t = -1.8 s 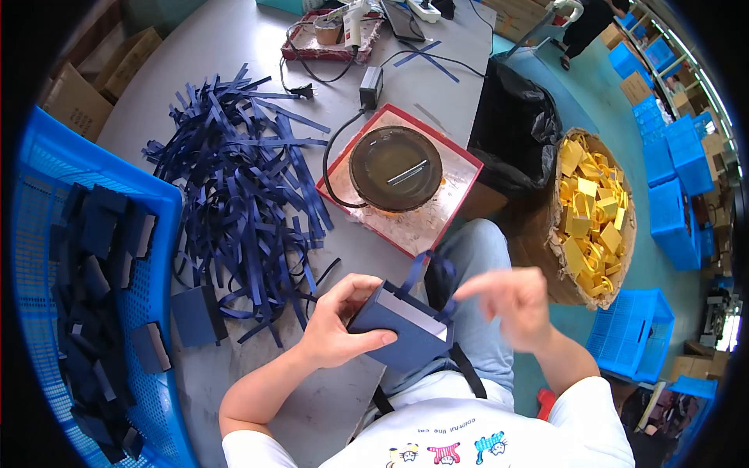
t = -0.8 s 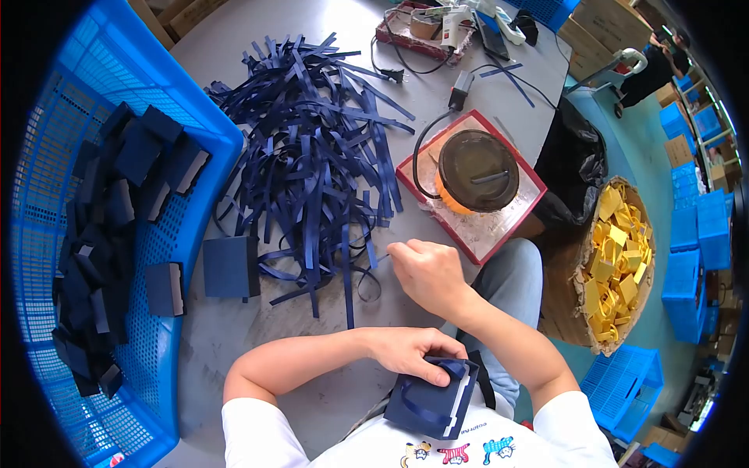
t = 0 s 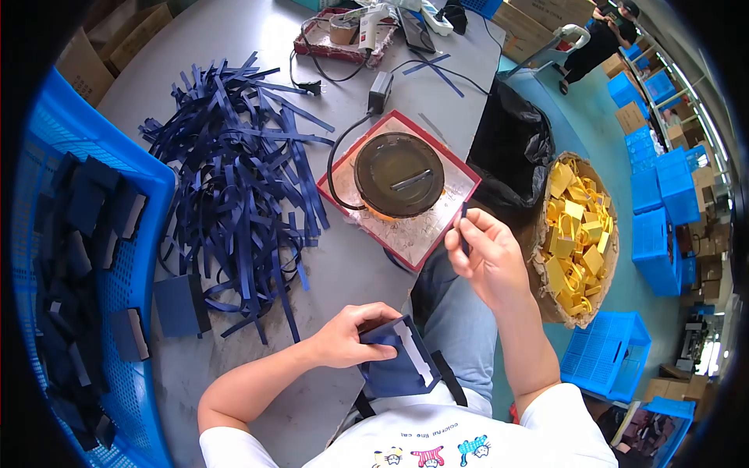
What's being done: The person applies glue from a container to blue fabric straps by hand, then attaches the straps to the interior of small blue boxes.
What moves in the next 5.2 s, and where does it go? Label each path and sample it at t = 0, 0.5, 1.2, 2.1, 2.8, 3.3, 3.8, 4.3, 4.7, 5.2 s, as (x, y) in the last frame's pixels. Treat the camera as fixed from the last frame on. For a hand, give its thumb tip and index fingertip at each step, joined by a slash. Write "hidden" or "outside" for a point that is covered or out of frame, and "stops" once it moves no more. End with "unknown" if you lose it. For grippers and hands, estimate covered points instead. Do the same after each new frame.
small navy blue box: (399, 358) (398, 351) (398, 347) (389, 335) (388, 329) stops
navy fabric strap: (424, 264) (441, 264) (447, 266) (454, 327) (449, 312) (449, 290) (491, 276) (453, 269) (445, 271) (468, 300)
left hand: (397, 354)/(405, 323) (397, 351)/(401, 317) (391, 347)/(399, 315) (383, 335)/(386, 294) (382, 328)/(384, 291) (382, 320)/(380, 283) (385, 322)/(384, 286) stops
right hand: (471, 222)/(462, 223) (450, 198)/(449, 204) (454, 209)/(454, 216) (438, 341)/(446, 338) (446, 318)/(448, 303) (481, 265)/(468, 268) (529, 209)/(520, 211) (453, 204)/(451, 208) (443, 202)/(444, 208) (454, 252)/(459, 255)

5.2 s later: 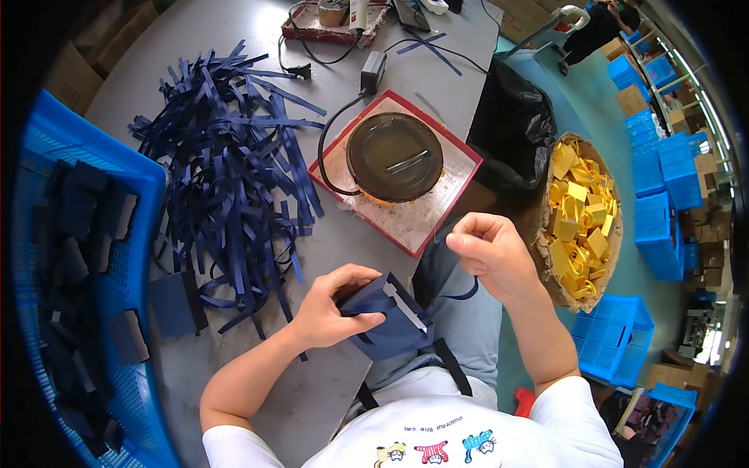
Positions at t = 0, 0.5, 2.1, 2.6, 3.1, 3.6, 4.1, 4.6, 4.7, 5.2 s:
small navy blue box: (177, 304) (177, 304) (177, 304) (177, 304) (177, 304) (177, 304) (177, 332) outside (337, 463) (336, 435)
navy fabric strap: (470, 290) (440, 289) hidden hidden hidden hidden hidden hidden hidden hidden
navy fabric strap: (284, 304) (284, 304) (284, 304) (284, 304) (284, 304) (284, 304) (284, 304) (292, 299) (297, 302) (392, 350)
left hand: (386, 319)/(384, 281) (388, 336)/(392, 292) unknown
right hand: (454, 238)/(460, 241) (415, 305)/(425, 299) unknown

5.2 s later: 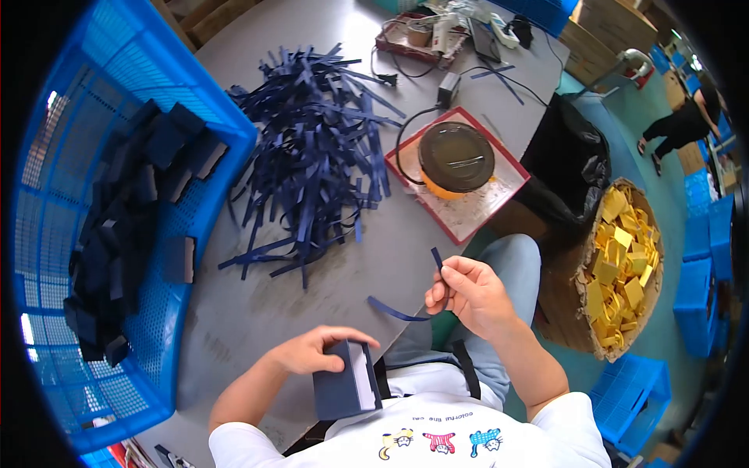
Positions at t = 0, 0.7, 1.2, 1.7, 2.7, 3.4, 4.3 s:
small navy blue box: (346, 380) (434, 292) (432, 293) (415, 310) (364, 387) (368, 393) (436, 328)
navy fabric strap: (421, 317) (496, 187) (490, 184) (487, 222) (462, 353) (443, 365) (497, 298)
left hand: (352, 370)/(378, 345) (420, 293)/(443, 257) (420, 298)/(444, 261) (410, 302)/(424, 255) (353, 392)/(362, 336) (360, 400)/(370, 346) (432, 328)/(444, 280)
right hand: (450, 268)/(443, 277) (507, 187)/(504, 193) (490, 180)/(493, 187) (518, 202)/(511, 206) (433, 382)/(448, 372) (424, 388)/(436, 378) (533, 281)/(518, 282)

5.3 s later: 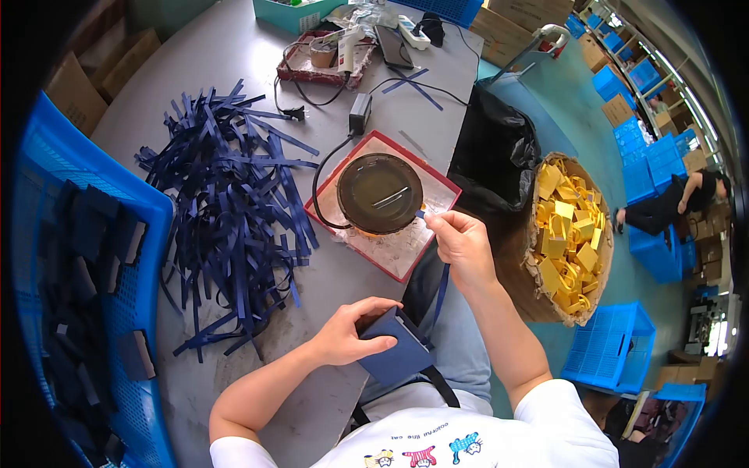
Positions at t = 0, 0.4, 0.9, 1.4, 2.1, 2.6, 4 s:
small navy blue box: (396, 349) (395, 349) (393, 349) (393, 362) (392, 372) (395, 370) (372, 396)
navy fabric strap: (444, 281) (436, 280) (460, 292) (463, 310) (441, 325) (434, 328) (364, 374)
right hand: (434, 215)/(434, 226) (422, 212)/(425, 219) (451, 238)/(452, 246) (440, 328)/(447, 324) (418, 344)/(426, 339) (422, 341)/(428, 332) (414, 395)/(420, 386)

